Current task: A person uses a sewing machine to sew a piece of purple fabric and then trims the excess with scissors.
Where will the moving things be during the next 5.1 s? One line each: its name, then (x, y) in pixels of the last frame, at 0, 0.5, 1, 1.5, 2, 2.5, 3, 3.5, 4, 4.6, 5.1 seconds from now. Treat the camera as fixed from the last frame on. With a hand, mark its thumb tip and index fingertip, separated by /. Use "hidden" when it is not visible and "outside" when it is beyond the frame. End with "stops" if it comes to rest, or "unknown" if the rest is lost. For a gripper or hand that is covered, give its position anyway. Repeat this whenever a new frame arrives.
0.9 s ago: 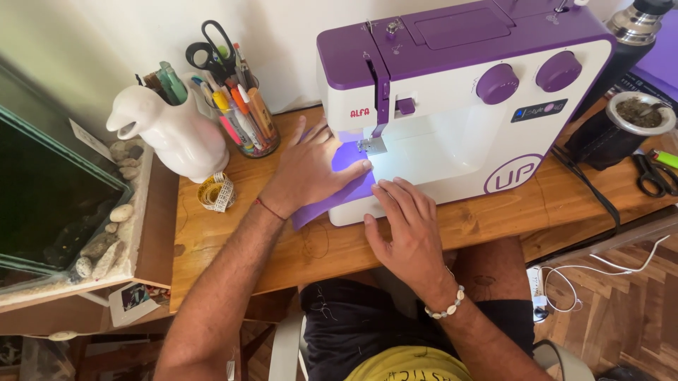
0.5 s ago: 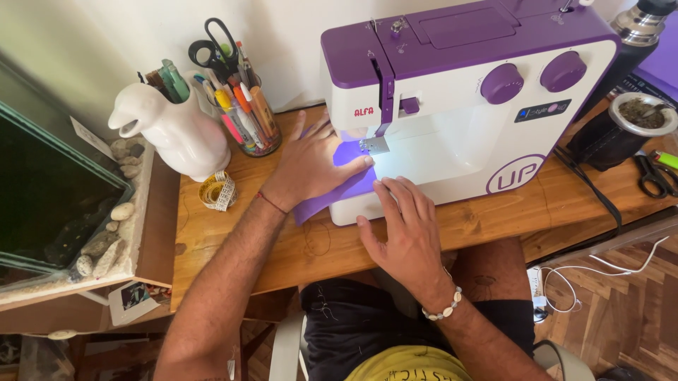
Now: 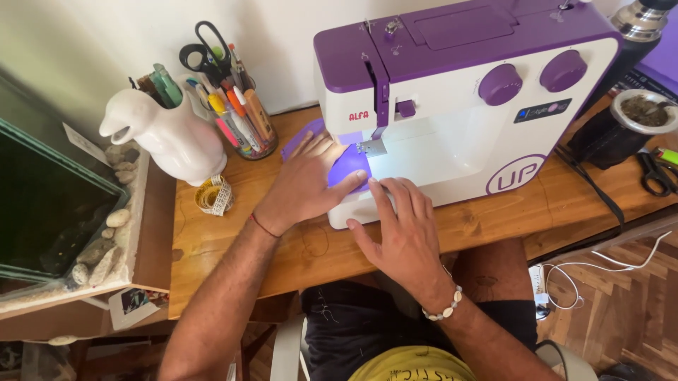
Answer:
purple fabric piece: (335, 165) (333, 163) (332, 159) (329, 154) (325, 157) (323, 152) (321, 148) (318, 146) stops
left hand: (365, 178)/(351, 151) (368, 171)/(348, 150) (369, 166)/(352, 135) (366, 162)/(351, 128) (356, 164)/(353, 132) (355, 163)/(350, 123) (350, 158)/(347, 121) (349, 155)/(348, 118) stops
right hand: (349, 222)/(370, 183) (348, 219)/(371, 181) (346, 217)/(371, 176) (336, 218)/(371, 173) (342, 221)/(370, 168) (342, 217)/(368, 163) (350, 218)/(367, 162) (357, 221)/(367, 167) (382, 202)/(380, 151) (376, 202)/(379, 157) (382, 203)/(381, 162)

